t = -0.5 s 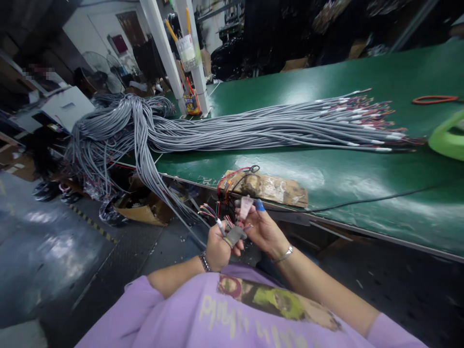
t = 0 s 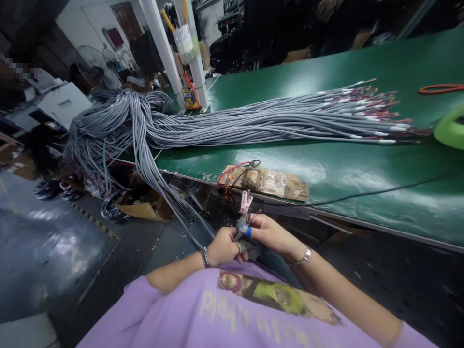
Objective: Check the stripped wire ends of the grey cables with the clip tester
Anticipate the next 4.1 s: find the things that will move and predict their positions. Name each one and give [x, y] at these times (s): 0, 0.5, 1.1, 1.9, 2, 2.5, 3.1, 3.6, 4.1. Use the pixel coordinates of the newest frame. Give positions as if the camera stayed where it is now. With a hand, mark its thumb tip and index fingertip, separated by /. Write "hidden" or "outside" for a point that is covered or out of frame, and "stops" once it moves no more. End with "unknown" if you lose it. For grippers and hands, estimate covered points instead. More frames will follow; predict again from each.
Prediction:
grey cables with stripped ends: [236, 235] [234, 230] [217, 224] [226, 218] [226, 218] [224, 224] [225, 221] [227, 221] [227, 228]
left hand: [261, 243]/[247, 246] [255, 235]/[244, 240] [237, 221]/[235, 232] [248, 218]/[247, 230] [249, 218]/[246, 230] [246, 224]/[244, 234] [246, 216]/[241, 225] [246, 218]/[240, 226] [242, 221]/[236, 221]
right hand: [238, 228]/[241, 232] [242, 224]/[244, 230] [241, 224]/[247, 230] [251, 192]/[238, 203] [249, 192]/[240, 201] [253, 192]/[240, 203] [247, 192]/[242, 200] [251, 193]/[242, 200] [247, 193]/[242, 200]

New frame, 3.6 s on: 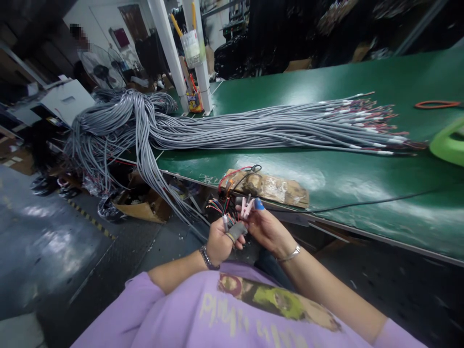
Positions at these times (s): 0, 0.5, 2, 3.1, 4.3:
grey cables with stripped ends: [227, 224] [226, 231] [209, 234] [250, 264] [239, 244]
left hand: [246, 222]/[239, 230] [242, 225]/[235, 225] [231, 232]/[222, 238] [247, 271]/[248, 278] [255, 253]/[243, 255]
right hand: [251, 197]/[242, 204] [247, 197]/[243, 204] [267, 227]/[262, 232] [254, 280]/[253, 260] [243, 243]/[247, 243]

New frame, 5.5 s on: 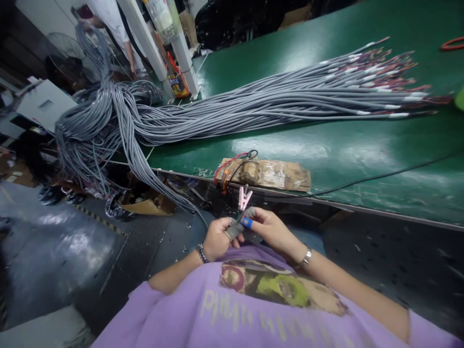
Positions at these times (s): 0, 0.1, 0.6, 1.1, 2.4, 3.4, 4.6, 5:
left hand: [246, 223]/[240, 235] [245, 223]/[240, 233] [243, 221]/[239, 232] [239, 219]/[238, 227] [243, 226]/[236, 236] [246, 227]/[238, 236] [237, 217]/[237, 219] [240, 219]/[240, 221]
right hand: [239, 219]/[243, 222] [239, 218]/[244, 221] [237, 218]/[243, 222] [240, 220]/[248, 224] [240, 218]/[241, 221] [238, 218]/[244, 221] [252, 192]/[246, 206] [248, 189]/[239, 194]

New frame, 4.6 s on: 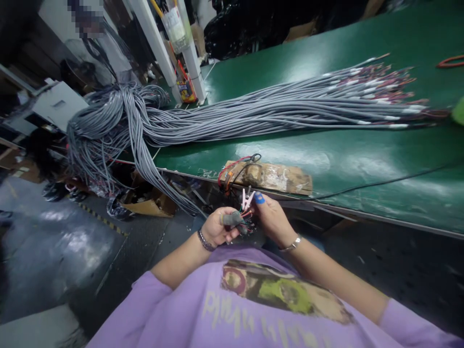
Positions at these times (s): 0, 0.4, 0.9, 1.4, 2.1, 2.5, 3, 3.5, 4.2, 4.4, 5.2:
left hand: [239, 218]/[239, 220] [243, 219]/[242, 222] [249, 227]/[243, 234] [246, 216]/[243, 225] [250, 224]/[243, 233] [249, 221]/[245, 231] [249, 223]/[248, 230] [247, 215]/[244, 225] [248, 224]/[244, 233] [247, 222]/[245, 230] [249, 223]/[241, 233]
right hand: [255, 193]/[248, 207] [251, 190]/[242, 196] [250, 191]/[241, 198] [250, 190]/[242, 197] [253, 187]/[242, 201] [250, 191]/[242, 200] [246, 188]/[240, 199] [247, 189]/[242, 202] [254, 186]/[240, 199] [250, 193]/[242, 201] [243, 216]/[239, 208]

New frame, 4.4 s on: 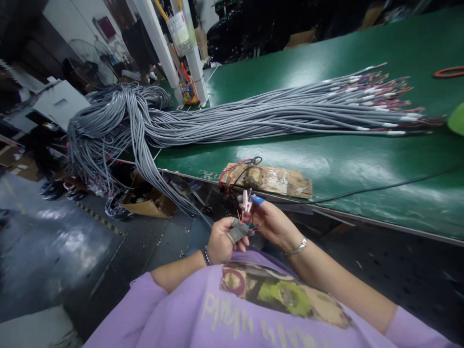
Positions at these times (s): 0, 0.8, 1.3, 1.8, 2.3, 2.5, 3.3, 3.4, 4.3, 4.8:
left hand: [247, 224]/[245, 233] [249, 225]/[241, 235] [250, 227]/[243, 239] [245, 222]/[243, 231] [250, 215]/[249, 226] [249, 216]/[248, 228] [255, 233]/[244, 240] [253, 232]/[243, 240] [245, 216]/[242, 225] [246, 215]/[240, 225]
right hand: [251, 195]/[242, 203] [244, 218]/[239, 210] [238, 225]/[241, 215] [255, 198]/[246, 211] [250, 194]/[244, 203] [252, 193]/[243, 203] [243, 224]/[246, 226] [242, 224]/[246, 226] [251, 197]/[251, 208] [252, 194]/[242, 201]

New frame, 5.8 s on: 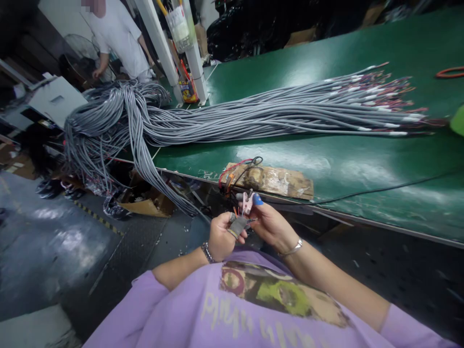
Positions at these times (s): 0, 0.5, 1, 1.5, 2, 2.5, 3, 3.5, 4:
grey cables with stripped ends: [239, 222] [236, 223] [236, 227] [239, 230] [239, 230] [238, 227] [241, 220] [241, 223] [242, 232]
left hand: [246, 217]/[243, 226] [242, 220]/[239, 228] [244, 225]/[237, 233] [247, 228]/[240, 236] [248, 227]/[243, 236] [244, 222]/[240, 234] [247, 214]/[245, 225] [250, 218]/[245, 229] [259, 236]/[246, 241]
right hand: [251, 194]/[240, 200] [258, 194]/[244, 201] [241, 224]/[243, 224] [248, 212]/[248, 217] [246, 223]/[238, 214] [244, 222]/[244, 216] [252, 193]/[240, 202] [255, 193]/[242, 205] [242, 225]/[249, 229]

